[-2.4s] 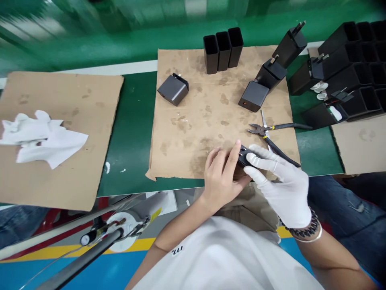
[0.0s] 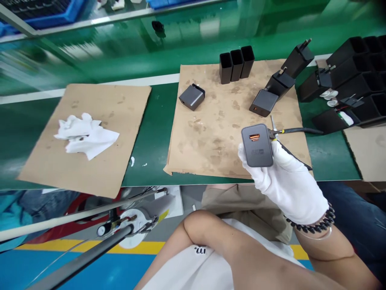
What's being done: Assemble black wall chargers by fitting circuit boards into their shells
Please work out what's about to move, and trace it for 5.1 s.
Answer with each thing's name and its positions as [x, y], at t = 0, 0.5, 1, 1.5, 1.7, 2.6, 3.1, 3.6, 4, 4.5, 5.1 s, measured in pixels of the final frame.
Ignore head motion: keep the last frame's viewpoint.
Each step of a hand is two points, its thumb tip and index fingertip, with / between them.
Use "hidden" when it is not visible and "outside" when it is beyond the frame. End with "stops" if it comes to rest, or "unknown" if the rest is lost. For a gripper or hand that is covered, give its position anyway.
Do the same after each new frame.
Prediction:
black wall charger: [257, 146] [263, 149] [268, 154] [271, 160] [272, 159] [265, 142] outside outside stops
black wall charger: [264, 102] [264, 102] [264, 102] [264, 102] [264, 102] [264, 102] [264, 102] [264, 102] [263, 103] [262, 103] [270, 140]
black charger shell: [247, 61] [247, 61] [247, 61] [247, 61] [247, 61] [247, 61] [247, 61] [246, 56] [235, 89] [237, 122] [237, 122]
right hand: [269, 137]/[249, 141] [273, 150]/[275, 150] [289, 156]/[277, 144] [277, 166]/[272, 145] [279, 165]/[276, 149] [276, 142]/[267, 139] [269, 17]/[278, 18] [250, 68]/[238, 45] [241, 102]/[223, 77] [257, 109]/[260, 85] [269, 143]/[281, 109]

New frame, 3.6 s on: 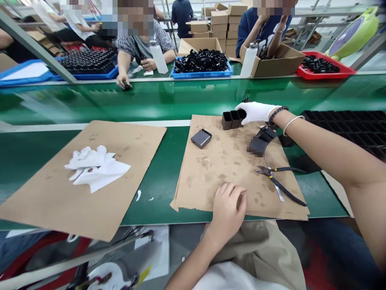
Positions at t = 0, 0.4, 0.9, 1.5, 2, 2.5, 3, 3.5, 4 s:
black wall charger: [258, 146] [257, 146] [255, 147] [265, 178] [263, 192] [259, 190] [259, 193] [264, 195] [265, 195]
black charger shell: [242, 117] [239, 141] [236, 160] stops
left hand: [241, 195]/[246, 195] [242, 196]/[247, 197] [242, 196]/[247, 197] [256, 196]/[245, 174] [261, 201]/[251, 180] unknown
right hand: [245, 123]/[235, 108] [242, 147]/[228, 130] [253, 151]/[253, 135] [268, 181]/[274, 161] [270, 209]/[280, 185] [273, 194]/[274, 187] [266, 191]/[257, 190] [294, 199]/[285, 194] [293, 197]/[271, 192]

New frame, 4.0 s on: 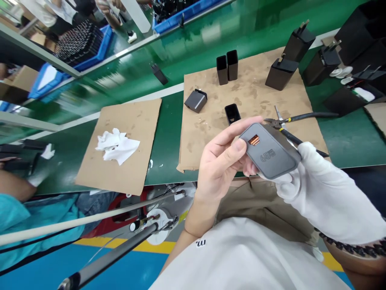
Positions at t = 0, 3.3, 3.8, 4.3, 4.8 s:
black wall charger: [269, 150] [215, 56] stops
black charger shell: [233, 114] [233, 114] [234, 119] [192, 159] [193, 159]
green circuit board with plug cap: hidden outside [308, 42] [222, 128] [211, 126]
circuit board with yellow transformer: hidden hidden [270, 120] [263, 129] [263, 129]
right hand: [294, 141]/[263, 139] outside [273, 120]/[240, 122] [245, 125]/[225, 138] [219, 136]/[202, 119]

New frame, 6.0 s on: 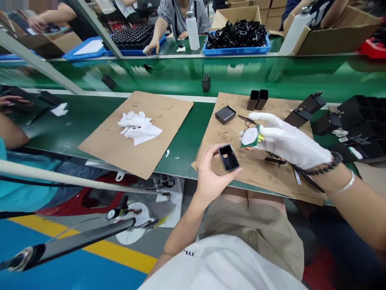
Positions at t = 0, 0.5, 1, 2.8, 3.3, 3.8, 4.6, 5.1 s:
black charger shell: [228, 159] [255, 175] [259, 178] [242, 176] [235, 173] [220, 165] [236, 164] [249, 168]
green circuit board with plug cap: [251, 136] [277, 157] [313, 188] [301, 187] [285, 179] [272, 172] [267, 167] [265, 165]
left hand: [240, 167]/[227, 146] [294, 197]/[294, 157] [311, 203]/[313, 159] [297, 199]/[303, 167] [279, 188]/[291, 163] [264, 179]/[264, 153] [257, 164]/[253, 156] [261, 170]/[262, 152]

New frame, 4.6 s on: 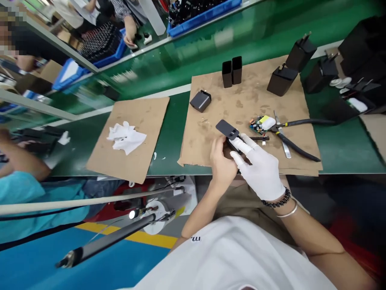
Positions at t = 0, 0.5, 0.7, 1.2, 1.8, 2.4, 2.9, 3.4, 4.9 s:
black charger shell: [229, 149] [234, 149] [234, 146] [238, 145] [229, 144] [238, 147] [236, 145] [235, 147] [232, 145]
green circuit board with plug cap: [237, 151] [241, 148] [242, 145] hidden hidden hidden hidden hidden hidden
left hand: [239, 147]/[233, 139] [241, 153]/[236, 134] [229, 150]/[235, 131] [240, 150]/[240, 133] [213, 149]/[204, 132] [241, 157]/[239, 136] [241, 157]/[239, 135] [241, 156]/[239, 135] [224, 143]/[231, 134]
right hand: [235, 153]/[232, 140] [249, 135]/[233, 134] [256, 149]/[237, 129] [241, 148]/[234, 138] [235, 150]/[227, 144] [240, 151]/[235, 138] [238, 149]/[233, 138] [235, 150]/[234, 141] [238, 149]/[232, 142]

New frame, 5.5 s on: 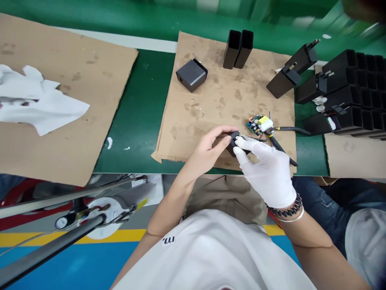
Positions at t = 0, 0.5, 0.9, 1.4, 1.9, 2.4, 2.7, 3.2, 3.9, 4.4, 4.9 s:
black charger shell: [236, 143] [267, 127] [260, 124] [233, 128] [233, 127] [240, 125] [241, 125] [259, 109] [271, 102] [229, 136] [229, 135]
left hand: [230, 135]/[240, 132] [210, 135]/[209, 128] [210, 137]/[211, 129] [205, 135]/[207, 128] [227, 124]/[235, 122] [223, 119]/[224, 117] [203, 117]/[201, 114] [203, 125]/[201, 123] [203, 126]/[203, 124] [220, 130]/[226, 125] [218, 129]/[223, 131]
right hand: [236, 146]/[232, 139] [275, 124]/[249, 122] [281, 123]/[253, 119] [235, 133]/[232, 122] [234, 132]/[230, 125] [234, 122]/[237, 125] [234, 126]/[235, 128] [273, 92]/[255, 107] [290, 87]/[264, 99] [225, 139]/[224, 125] [226, 140]/[227, 122]

